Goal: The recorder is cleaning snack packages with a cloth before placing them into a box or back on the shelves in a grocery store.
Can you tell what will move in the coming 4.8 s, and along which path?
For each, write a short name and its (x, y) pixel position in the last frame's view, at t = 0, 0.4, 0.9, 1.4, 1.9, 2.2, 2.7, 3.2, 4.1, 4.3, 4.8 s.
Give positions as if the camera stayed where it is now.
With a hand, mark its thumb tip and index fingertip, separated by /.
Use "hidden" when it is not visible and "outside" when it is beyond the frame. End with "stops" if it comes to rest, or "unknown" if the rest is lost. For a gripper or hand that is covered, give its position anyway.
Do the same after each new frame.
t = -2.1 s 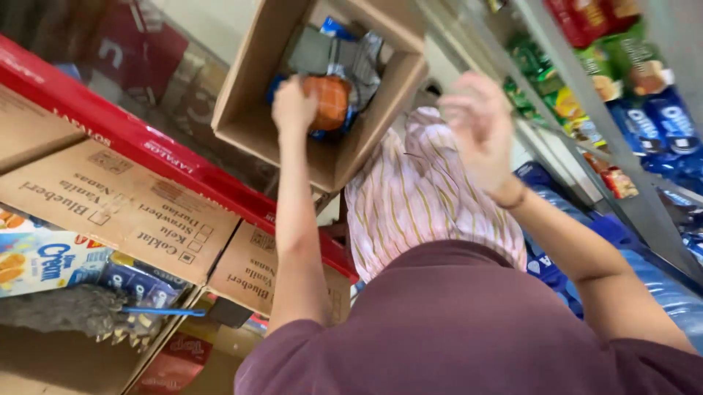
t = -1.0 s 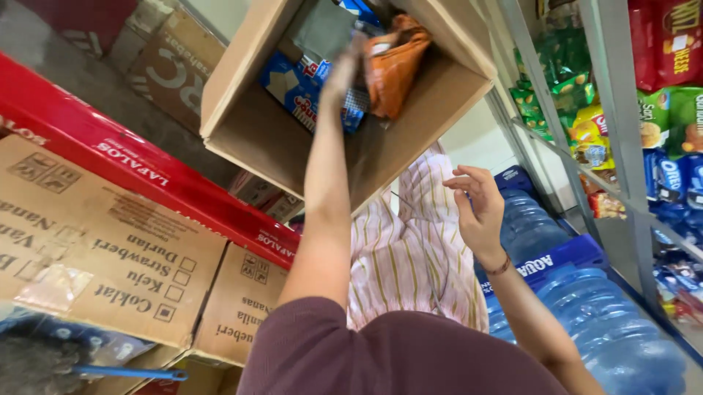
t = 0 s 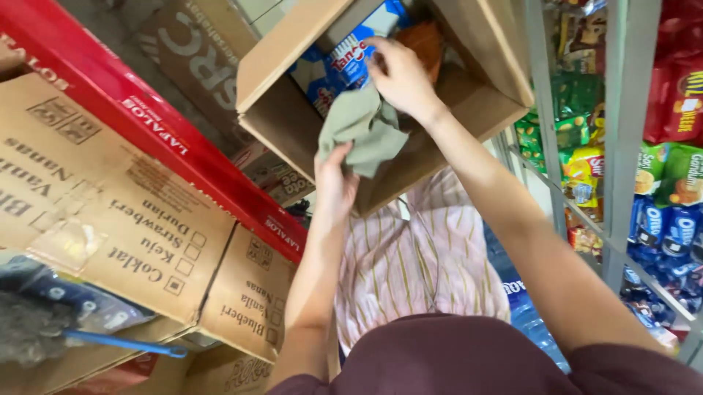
grey-green cloth: (360, 132) (341, 182) (289, 241) hidden outside outside outside outside (546, 360) outside outside
blue Tango wafer pack: (319, 86) (328, 99) (371, 129) outside outside outside outside outside outside outside outside
left hand: (349, 143)/(344, 125) (340, 197)/(321, 164) (277, 221)/(270, 174) outside outside outside outside outside (538, 350)/(562, 338) outside/(585, 371) outside
right hand: (373, 65)/(367, 46) (333, 107)/(340, 81) (387, 147)/(381, 113) outside/(635, 335) outside outside outside outside outside outside outside

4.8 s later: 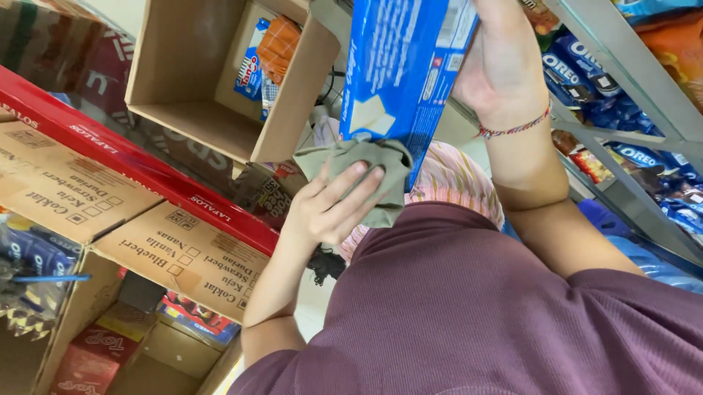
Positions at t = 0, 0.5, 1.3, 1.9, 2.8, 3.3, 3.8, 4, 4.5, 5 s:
orange checked cloth: (279, 47) (279, 47) (279, 47) (279, 47) (279, 47) (279, 47) (312, 61) (318, 71) outside (388, 15)
grey-green cloth: (360, 176) (353, 89) (310, 105) (413, 84) (384, 134) (266, 82) (272, 90) stops
blue Tango wafer pack: (406, 71) (422, 115) (441, 52) (515, 7) (409, 82) (405, 58) (396, 80) (398, 88) (364, 7) (419, 156)
left hand: (363, 189)/(374, 177) (382, 120)/(332, 67) (343, 122)/(309, 96) (409, 104)/(434, 62) (389, 156)/(357, 121) (278, 96)/(266, 77) (350, 84)/(341, 59) (337, 92)/(334, 80) (354, 95)/(343, 30) (421, 98)/(392, 20)
right hand: outside (410, 85)/(406, 66) (539, 6)/outside (509, 5)/outside outside/(392, 10) (435, 10)/(388, 22) (419, 34)/(392, 49) (421, 42)/(396, 56) (385, 6)/(351, 15) (479, 64)/(420, 32)

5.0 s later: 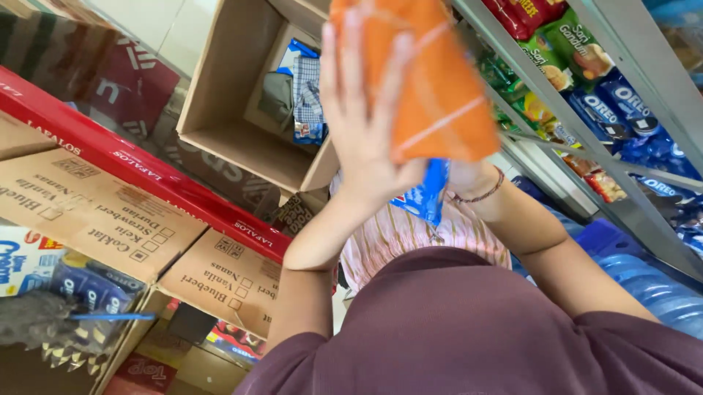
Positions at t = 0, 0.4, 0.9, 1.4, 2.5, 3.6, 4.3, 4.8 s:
orange checked cloth: (415, 77) (475, 242) (488, 340) outside (302, 349) (397, 231) outside (371, 90)
blue Tango wafer pack: (426, 189) (505, 114) (456, 151) (437, 112) (372, 170) (482, 151) (395, 83) (436, 152)
left hand: (434, 139)/(407, 59) (451, 223)/(421, 176) (394, 183)/(357, 148) (411, 243)/(360, 185) (359, 197)/(258, 153) (370, 197)/(375, 168) (450, 184)/(424, 124) (348, 78)/(324, 53)
right hand: (492, 100)/(429, 62) (578, 130)/(469, 70) (421, 176)/(437, 135) (500, 69)/(457, 33) (383, 164)/(347, 160) (515, 117)/(488, 73) (409, 158)/(436, 107) (465, 155)/(467, 117)

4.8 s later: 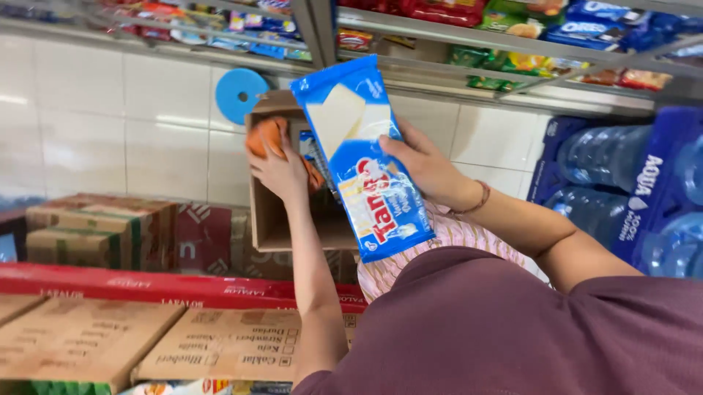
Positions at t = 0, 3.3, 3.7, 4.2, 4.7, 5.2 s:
orange checked cloth: (277, 146) (299, 124) (289, 117) (279, 117) stops
grey-green cloth: (227, 244) (227, 244) (227, 244) (310, 166) (328, 162) (324, 166)
left hand: (286, 136)/(260, 129) (338, 157)/(313, 133) (326, 141)/(303, 134) (321, 169)/(312, 168) (339, 162)/(328, 169) (335, 160)/(329, 168)
right hand: (382, 147)/(373, 114) (422, 2)/outside (337, 57)/(326, 39) (318, 102)/(309, 88) (316, 111)/(305, 99) (317, 111)/(306, 100)

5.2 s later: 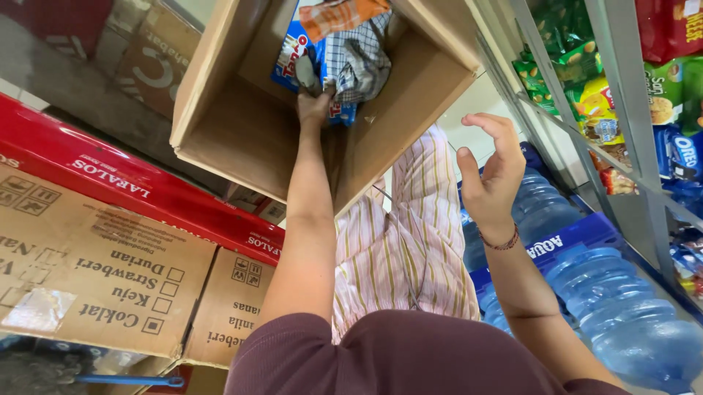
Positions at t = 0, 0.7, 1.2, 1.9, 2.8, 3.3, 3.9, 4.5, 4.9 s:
grey-green cloth: (308, 75) (472, 294) outside outside outside outside outside outside outside
blue Tango wafer pack: (338, 104) hidden outside outside outside outside outside outside outside
left hand: (332, 86)/(310, 81) (439, 271)/(438, 221) outside outside outside outside outside outside outside
right hand: (462, 148)/(472, 121) (533, 182)/(528, 131) outside outside outside outside outside outside outside

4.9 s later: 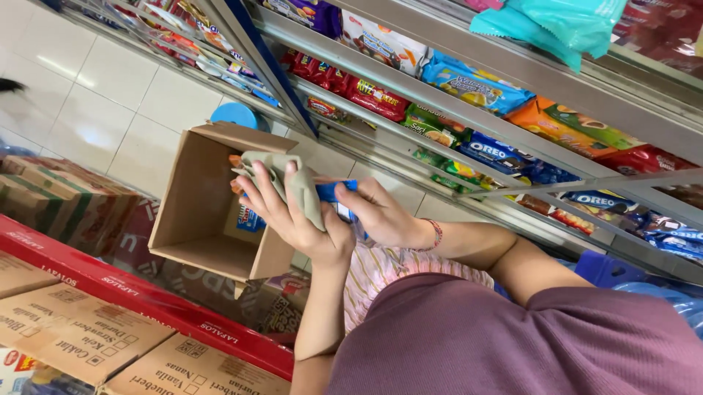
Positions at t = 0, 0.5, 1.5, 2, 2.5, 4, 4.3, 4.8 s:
orange checked cloth: (236, 172) (236, 172) (236, 172) (236, 172) (252, 162) (219, 126) (290, 192) (300, 231)
grey-green cloth: (291, 187) (338, 169) (314, 167) (251, 190) hidden (232, 217) stops
blue Tango wafer pack: (338, 197) (313, 142) (338, 140) (315, 144) (304, 229) (282, 212) (323, 128) (307, 119)
left hand: (325, 194)/(292, 162) (358, 195)/(351, 160) (307, 200)/(296, 171) (246, 201)/(236, 183) (267, 181)/(255, 157) (261, 171)/(237, 124) (326, 212)/(322, 197) (305, 244)/(288, 224)
right hand: (335, 188)/(313, 190) (364, 123)/(323, 128) (366, 98)/(334, 106) (327, 95)/(314, 99) (307, 191)/(297, 199) (221, 173)/(232, 129) (358, 152)/(329, 119) (327, 105)/(298, 90)

